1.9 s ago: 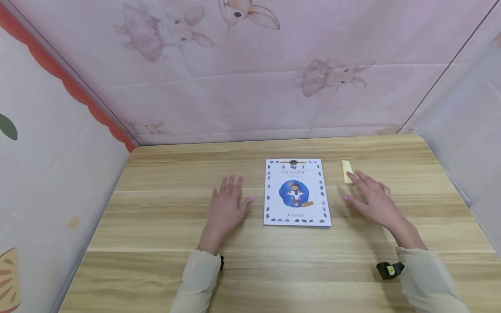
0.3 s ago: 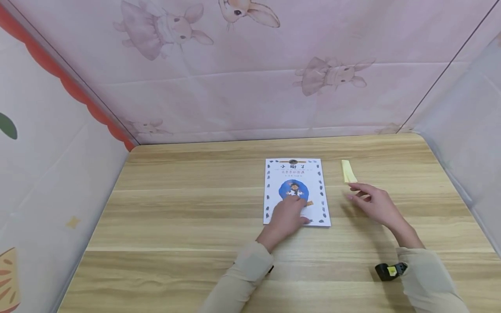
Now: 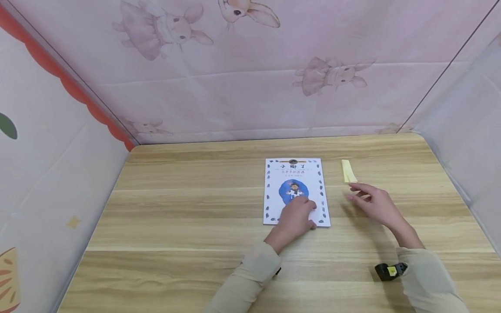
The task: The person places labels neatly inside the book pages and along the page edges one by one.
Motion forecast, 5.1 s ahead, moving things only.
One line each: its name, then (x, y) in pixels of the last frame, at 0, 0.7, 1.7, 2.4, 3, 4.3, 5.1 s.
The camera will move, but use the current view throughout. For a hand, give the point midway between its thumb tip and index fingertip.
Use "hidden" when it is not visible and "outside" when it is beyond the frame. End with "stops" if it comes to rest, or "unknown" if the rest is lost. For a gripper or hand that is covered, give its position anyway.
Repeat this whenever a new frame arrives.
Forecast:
children's book with white and blue cover: (296, 191) (296, 191) (296, 191) (296, 191) (295, 191) (292, 189) (280, 186)
left hand: (312, 216) (312, 219) (311, 220) (312, 221) (306, 212) (258, 196) (236, 200)
right hand: (345, 190) (345, 190) (347, 191) (348, 191) (348, 191) (338, 192) (326, 189)

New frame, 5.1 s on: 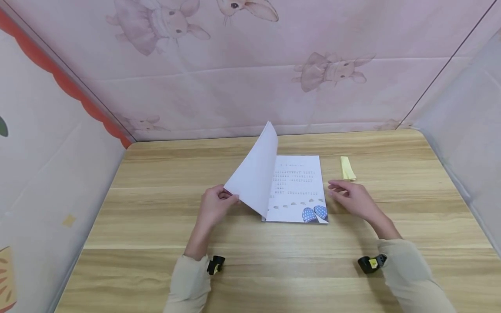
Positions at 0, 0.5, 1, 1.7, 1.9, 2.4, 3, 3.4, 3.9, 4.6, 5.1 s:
children's book with white and blue cover: (279, 183) (275, 183) (273, 183) (273, 181) (272, 181) (269, 180) (267, 181) stops
left hand: (234, 197) (229, 198) (228, 197) (227, 203) (224, 206) (201, 194) (207, 178) (225, 176) (237, 175) (240, 184) unknown
right hand: (325, 186) (309, 184) (280, 184) (269, 190) (268, 190) (265, 190) (261, 192) (261, 193) (260, 194) (270, 195) (298, 182)

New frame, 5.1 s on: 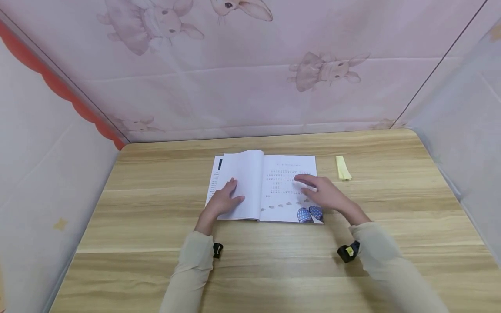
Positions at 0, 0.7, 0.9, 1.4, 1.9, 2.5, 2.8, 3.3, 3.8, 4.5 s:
right hand: (294, 183) (328, 168) (332, 165) (340, 160) (341, 164) (341, 169) stops

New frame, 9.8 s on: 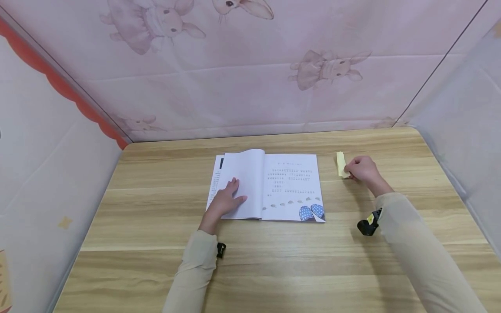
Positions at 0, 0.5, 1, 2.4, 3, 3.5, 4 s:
yellow sticky label strip: (341, 163) (341, 163) (341, 162) (338, 155) (336, 153) (328, 156) (324, 158)
right hand: (342, 171) (343, 170) (345, 169) (340, 161) (339, 157) (333, 158) (329, 159)

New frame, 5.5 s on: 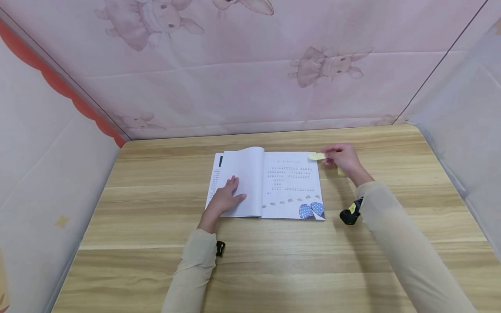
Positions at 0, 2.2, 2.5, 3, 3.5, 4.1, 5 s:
right hand: (320, 153) (316, 162) (316, 161) (322, 151) (315, 153) (310, 159) (312, 158)

